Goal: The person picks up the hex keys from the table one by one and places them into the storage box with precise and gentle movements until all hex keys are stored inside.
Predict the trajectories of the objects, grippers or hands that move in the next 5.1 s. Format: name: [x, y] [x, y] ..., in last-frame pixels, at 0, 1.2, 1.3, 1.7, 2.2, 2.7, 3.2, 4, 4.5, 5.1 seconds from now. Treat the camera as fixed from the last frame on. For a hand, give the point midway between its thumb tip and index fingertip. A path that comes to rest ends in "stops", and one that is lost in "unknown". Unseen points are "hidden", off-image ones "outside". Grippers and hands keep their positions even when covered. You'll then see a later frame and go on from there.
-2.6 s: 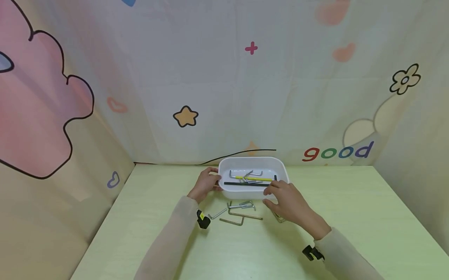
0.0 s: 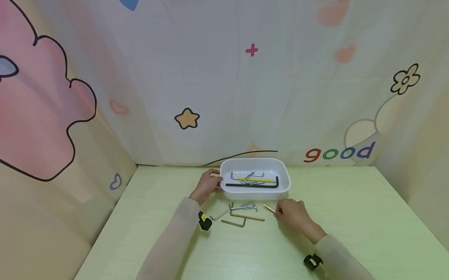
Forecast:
brass-colored hex key: [271, 209] [265, 199] [264, 198] [262, 194] [259, 186] [255, 172] [254, 167] [252, 166] [251, 165] [254, 181]
right hand: [275, 209] [269, 198] [269, 197] [267, 194] [265, 186] [260, 174] [259, 169] [257, 167] [255, 165] [254, 164]

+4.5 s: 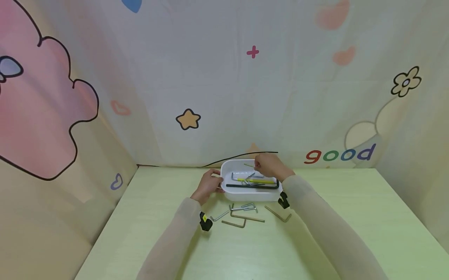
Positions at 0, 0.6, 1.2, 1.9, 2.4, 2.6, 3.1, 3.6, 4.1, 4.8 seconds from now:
brass-colored hex key: [251, 166] [254, 182] stops
brass-colored hex key: [278, 215] [278, 215] [278, 215] [278, 215] [278, 215] [278, 215] [278, 215] [278, 215] [270, 209] [270, 208]
right hand: [256, 166] [254, 165] [258, 168] [264, 180] [269, 191] [271, 197] [273, 203] [276, 206] stops

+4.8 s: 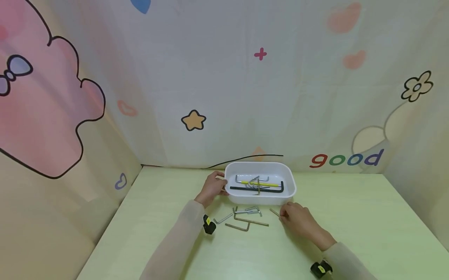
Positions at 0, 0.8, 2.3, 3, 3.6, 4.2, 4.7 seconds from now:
brass-colored hex key: [277, 214] [275, 216] [274, 211] [269, 193] [266, 181] [262, 173] [256, 167]
right hand: [280, 213] [281, 213] [279, 209] [276, 194] [273, 181] [268, 173] [263, 168]

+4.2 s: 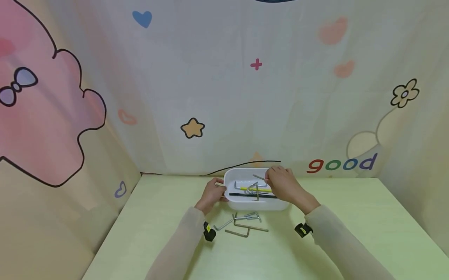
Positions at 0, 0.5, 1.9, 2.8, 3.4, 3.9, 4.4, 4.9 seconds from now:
brass-colored hex key: [260, 178] [254, 172] [249, 177] [250, 182] stops
right hand: [266, 178] [261, 173] [255, 175] [259, 176] [272, 178] [281, 178] [287, 180] [287, 181]

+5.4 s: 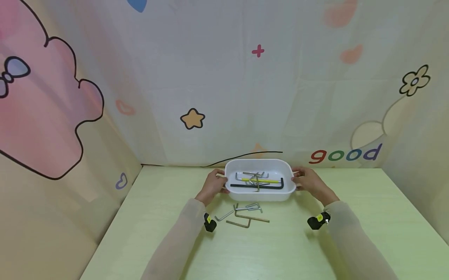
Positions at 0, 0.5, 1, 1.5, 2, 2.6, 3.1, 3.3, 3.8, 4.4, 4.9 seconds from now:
brass-colored hex key: [239, 225] [239, 225] [239, 225] [239, 225] [239, 225] [243, 226] [245, 226] [246, 228] [246, 228] [244, 216] [244, 204]
left hand: [229, 173] [226, 171] [227, 172] [238, 180] [245, 205] [244, 219] [244, 219] [245, 219] [244, 218] [241, 208] [238, 198]

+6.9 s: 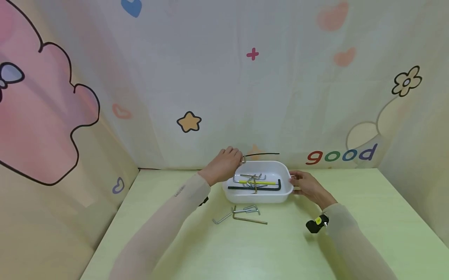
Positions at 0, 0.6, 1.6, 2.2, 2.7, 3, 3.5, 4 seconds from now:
brass-colored hex key: [243, 161] [255, 163] [249, 170] [256, 187] stops
left hand: [242, 163] [252, 162] [245, 167] [244, 168] [244, 164] [245, 163] [252, 173] [255, 186]

